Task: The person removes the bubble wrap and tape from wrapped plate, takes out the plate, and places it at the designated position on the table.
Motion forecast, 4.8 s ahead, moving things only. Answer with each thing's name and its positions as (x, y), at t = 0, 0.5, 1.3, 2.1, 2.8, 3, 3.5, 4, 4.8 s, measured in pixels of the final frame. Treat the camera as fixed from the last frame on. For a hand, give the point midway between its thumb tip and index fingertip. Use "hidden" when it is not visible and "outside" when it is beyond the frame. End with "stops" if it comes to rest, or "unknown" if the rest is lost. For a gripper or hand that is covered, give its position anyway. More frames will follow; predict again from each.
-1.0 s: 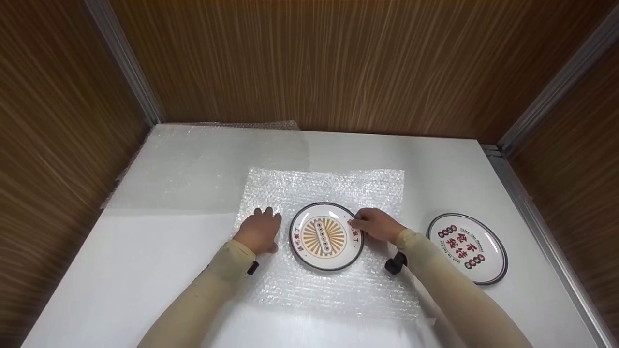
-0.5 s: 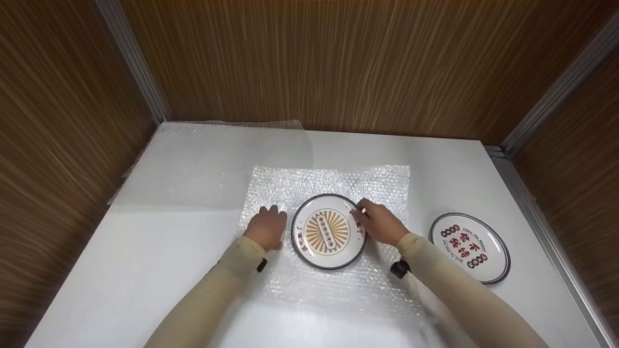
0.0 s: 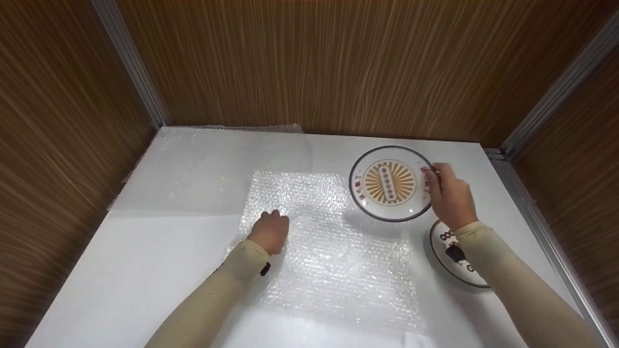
white plate with orange sunburst design: (392, 184) (455, 169) (444, 183) stops
clear bubble wrap sheet: (329, 245) (329, 245) (329, 245) (329, 245) (329, 245) (329, 245) (329, 245) (325, 244) (284, 241)
left hand: (284, 237) (285, 236) (285, 235) (284, 232) (284, 234) (286, 234) (281, 230) (247, 226) (210, 214)
right hand: (432, 169) (494, 164) (481, 179) (481, 172) (383, 210) (375, 229) (377, 240) (378, 236) (370, 222)

